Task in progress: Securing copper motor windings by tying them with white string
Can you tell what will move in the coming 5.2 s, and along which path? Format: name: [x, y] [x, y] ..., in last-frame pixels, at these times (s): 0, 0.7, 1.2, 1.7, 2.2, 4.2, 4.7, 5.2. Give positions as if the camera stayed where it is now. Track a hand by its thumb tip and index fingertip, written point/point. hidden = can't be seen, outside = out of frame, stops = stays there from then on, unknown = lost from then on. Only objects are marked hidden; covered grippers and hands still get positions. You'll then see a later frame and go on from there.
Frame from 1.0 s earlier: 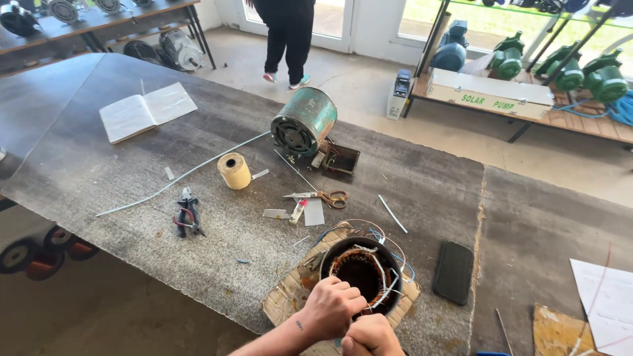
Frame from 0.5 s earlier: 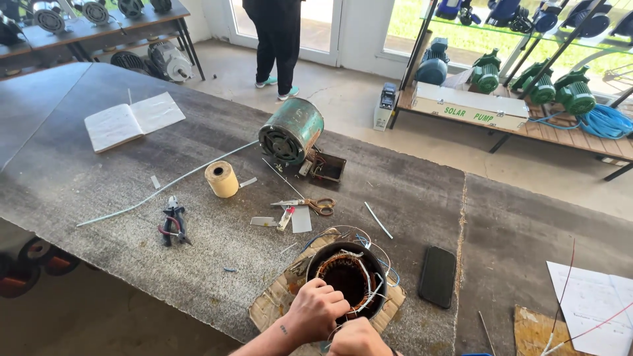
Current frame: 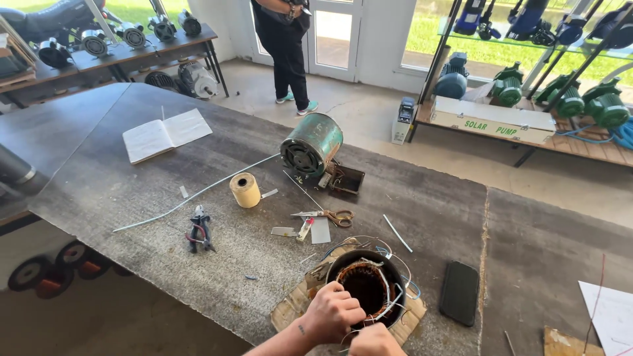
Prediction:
white tying string: [348, 336] [356, 317] [366, 304] [365, 323] hidden hidden hidden hidden
left hand: [356, 317]/[350, 323] [353, 325]/[352, 317] [355, 311]/[362, 312] [357, 306]/[364, 310] [354, 313]/[362, 313] [352, 308]/[353, 319] [348, 313]/[351, 323] [355, 323]/[346, 333]
right hand: [346, 348]/outside [368, 333]/outside [356, 325]/[352, 352] [369, 351]/outside unknown

